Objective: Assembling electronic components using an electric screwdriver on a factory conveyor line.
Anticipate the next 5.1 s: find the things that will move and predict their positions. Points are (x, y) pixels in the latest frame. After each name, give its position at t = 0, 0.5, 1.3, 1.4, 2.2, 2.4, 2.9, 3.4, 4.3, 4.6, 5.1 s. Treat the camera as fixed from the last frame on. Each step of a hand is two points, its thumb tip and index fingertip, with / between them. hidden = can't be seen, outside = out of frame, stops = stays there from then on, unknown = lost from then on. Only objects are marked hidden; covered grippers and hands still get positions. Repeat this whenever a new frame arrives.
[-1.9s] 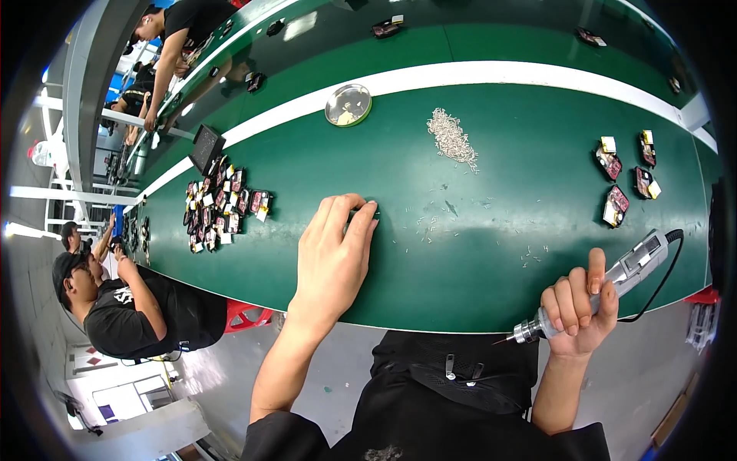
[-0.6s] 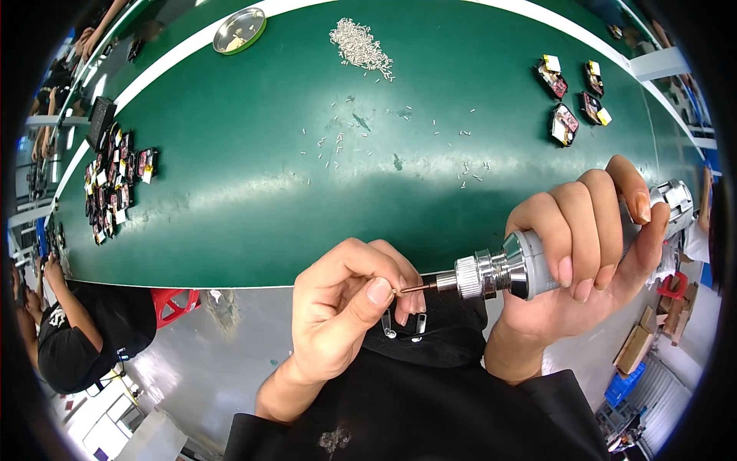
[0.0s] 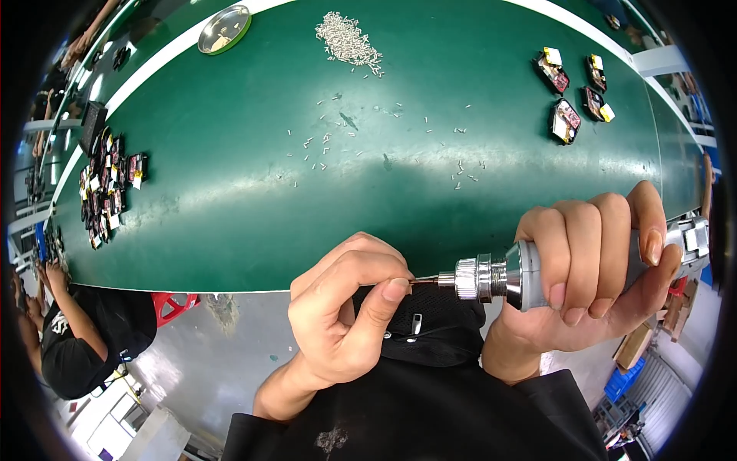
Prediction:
grey electric screwdriver: (582, 267) (576, 224) (515, 212) (511, 218) (541, 179) (531, 211) (528, 243) (511, 279) (483, 287) (486, 288) (570, 274)
black casing with circuit board and battery: hidden hidden (93, 65) (93, 65) (103, 82) (132, 50) (352, 198) (367, 217) (418, 241) (410, 253) (400, 259)
small silver screw: (410, 281) (426, 272) (368, 274) (364, 277) (373, 293) (376, 297) (383, 310) (375, 349) hidden hidden (426, 274)
left hand: (407, 278)/(404, 278) (418, 263)/(417, 262) (115, 126)/(120, 114) (109, 121)/(111, 109) (107, 82)/(102, 77) (138, 54)/(135, 38) (338, 251)/(383, 214) (334, 240)/(363, 197) (377, 264)/(386, 238) (380, 277)/(387, 246) (361, 284)/(390, 252)
right hand: (676, 245)/(649, 251) (648, 188)/(623, 200) (546, 180)/(527, 195) (536, 185)/(517, 199) (525, 202)/(502, 208) (530, 208)/(505, 217) (539, 241)/(521, 245) (516, 278)/(505, 283) (437, 290)/(436, 288) (440, 286)/(440, 285) (672, 286)/(634, 263)

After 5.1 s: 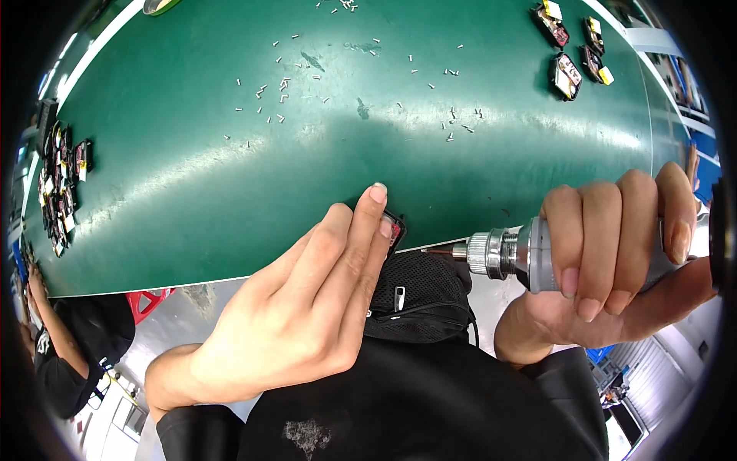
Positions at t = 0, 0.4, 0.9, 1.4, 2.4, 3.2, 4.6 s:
grey electric screwdriver: (605, 251) (572, 206) (561, 223) (608, 270) (553, 195) (612, 249) (525, 197)
black casing with circuit board and battery: (390, 234) (385, 227) (389, 230) (343, 273) hidden hidden hidden
small silver screw: (423, 251) (399, 223) hidden hidden hidden hidden hidden
small silver screw: hidden hidden hidden hidden hidden (378, 281) (345, 268)
left hand: (337, 262)/(370, 221) (340, 243)/(370, 217) (352, 258)/(375, 226) (356, 280)/(360, 244) (215, 156)/(222, 140) (358, 276)/(373, 277) unknown
right hand: (708, 276)/(679, 247) (701, 197)/(634, 181) (698, 254)/(607, 224) (620, 365)/(613, 298) (575, 178)/(547, 186) (707, 224)/(690, 221) (555, 157)/(531, 172)

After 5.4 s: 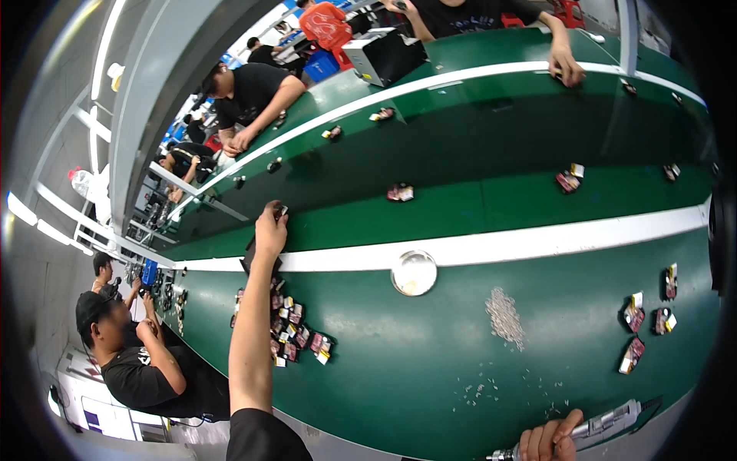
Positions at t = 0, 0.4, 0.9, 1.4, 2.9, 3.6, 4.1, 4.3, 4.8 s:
grey electric screwdriver: (569, 437) (571, 428) outside outside (576, 444) outside (574, 442) (577, 438) (579, 435)
black casing with circuit board and battery: (280, 212) (482, 406) (514, 430) (523, 438) (520, 438) (487, 450) hidden hidden hidden
small silver screw: (479, 457) (481, 456) outside hidden hidden hidden hidden hidden hidden
left hand: (283, 217)/(279, 202) (456, 413)/(496, 403) (492, 433)/(511, 417) (498, 438)/(513, 424) (497, 451)/(515, 434) (481, 460)/(503, 441) (374, 382)/(374, 365) (444, 391)/(451, 380) (417, 382)/(419, 383)
right hand: (568, 438)/(561, 436) (567, 429)/(559, 430) outside outside (597, 454)/(588, 443) outside (575, 457)/(564, 449) (580, 447)/(572, 441) (580, 441)/(572, 439)

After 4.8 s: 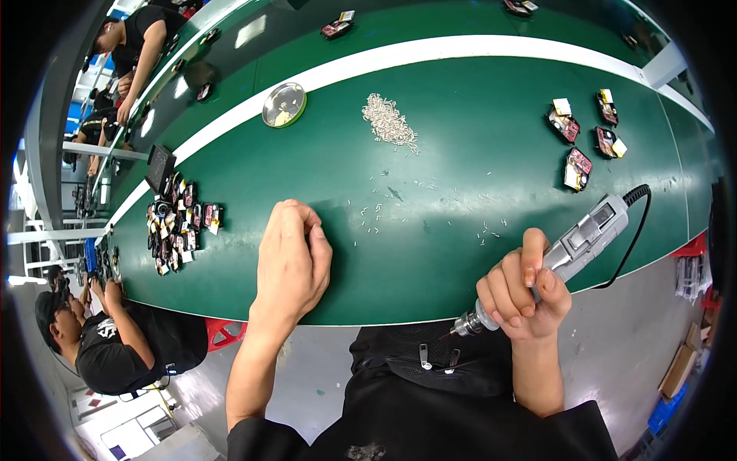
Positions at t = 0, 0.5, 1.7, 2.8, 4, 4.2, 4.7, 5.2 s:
grey electric screwdriver: (544, 267) (551, 303) (568, 272) (537, 271) (507, 319) (508, 318) (568, 311) (540, 263)
black casing with circuit board and battery: hidden hidden (208, 120) (187, 107) (461, 285) (461, 280) (447, 289) (437, 280)
small silver screw: hidden (406, 314) (434, 306) (415, 324) hidden hidden hidden (448, 281)
left hand: (312, 226)/(312, 223) (398, 309)/(409, 318) (312, 250)/(336, 228) (206, 110)/(195, 103) (430, 301)/(443, 277) (431, 312)/(441, 284) (417, 324)/(432, 291) (417, 315)/(436, 290)
right hand: (548, 274)/(536, 277) (627, 268)/(599, 281) (623, 237)/(599, 248) (542, 261)/(529, 264) (467, 324)/(470, 326) (469, 325)/(471, 326) (600, 314)/(575, 306) (610, 249)/(561, 248)

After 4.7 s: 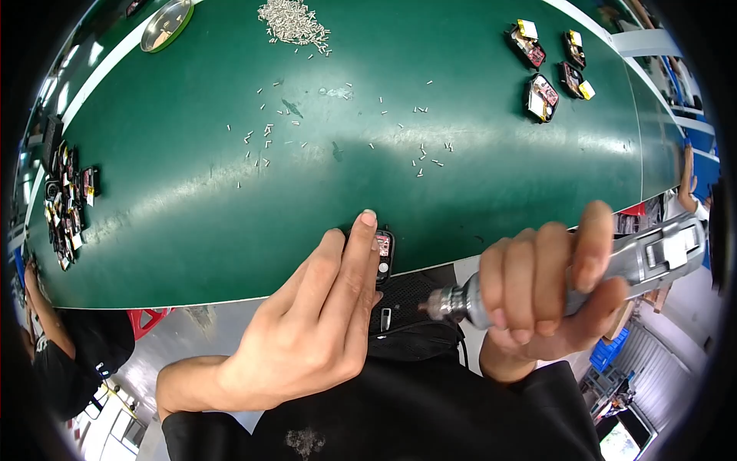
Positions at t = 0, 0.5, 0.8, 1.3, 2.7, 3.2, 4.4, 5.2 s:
grey electric screwdriver: (570, 280) (535, 209) (530, 205) (527, 218) (513, 205) (529, 207) (551, 261) (557, 259)
black casing with circuit board and battery: (381, 255) (360, 238) (356, 233) (353, 236) hidden hidden hidden hidden
small silver screw: hidden hidden hidden hidden hidden hidden (361, 306) (391, 290)
left hand: (337, 291)/(351, 246) (335, 278)/(357, 243) (339, 275)/(357, 243) (343, 279)/(357, 249) (198, 213)/(193, 179) (221, 186)/(223, 176) (348, 296)/(369, 308) (383, 280)/(375, 293)
right hand: (618, 289)/(578, 273) (656, 202)/(581, 188) (658, 186)/(579, 183) (646, 206)/(574, 200) (544, 195)/(513, 197) (545, 204)/(523, 204) (652, 223)/(630, 220) (648, 233)/(625, 224)

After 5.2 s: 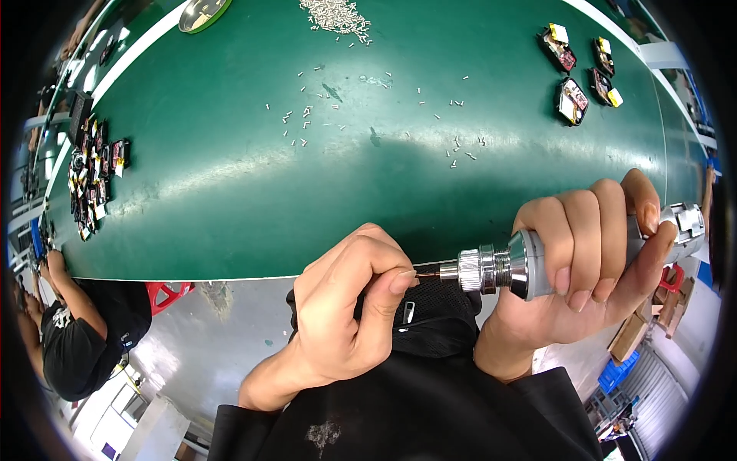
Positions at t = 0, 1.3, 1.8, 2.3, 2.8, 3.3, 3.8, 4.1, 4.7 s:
grey electric screwdriver: (585, 251) (545, 209) (538, 209) (513, 272) (489, 276) (556, 288) (581, 190) (567, 182) (557, 193)
black casing with circuit board and battery: hidden (104, 57) (357, 205) (386, 223) (406, 216) (407, 225) (412, 229) (417, 229) (409, 228)
small silver screw: (416, 275) (360, 276) (363, 278) hidden hidden hidden (403, 212) (405, 209) hidden
left hand: (408, 264)/(399, 277) (109, 58)/(97, 60) (315, 236)/(367, 188) (347, 242)/(385, 196) (371, 243)/(385, 199) (367, 260)/(384, 214) (365, 262)/(387, 219) (374, 253)/(391, 221) (368, 261)/(387, 214)
right hand: (674, 230)/(652, 218) (553, 203)/(526, 202) (543, 203)/(530, 202) (522, 265)/(511, 267) (443, 275)/(446, 272) (570, 314)/(530, 300) (707, 186)/(623, 166) (699, 174)/(614, 157) (648, 267)/(544, 188)

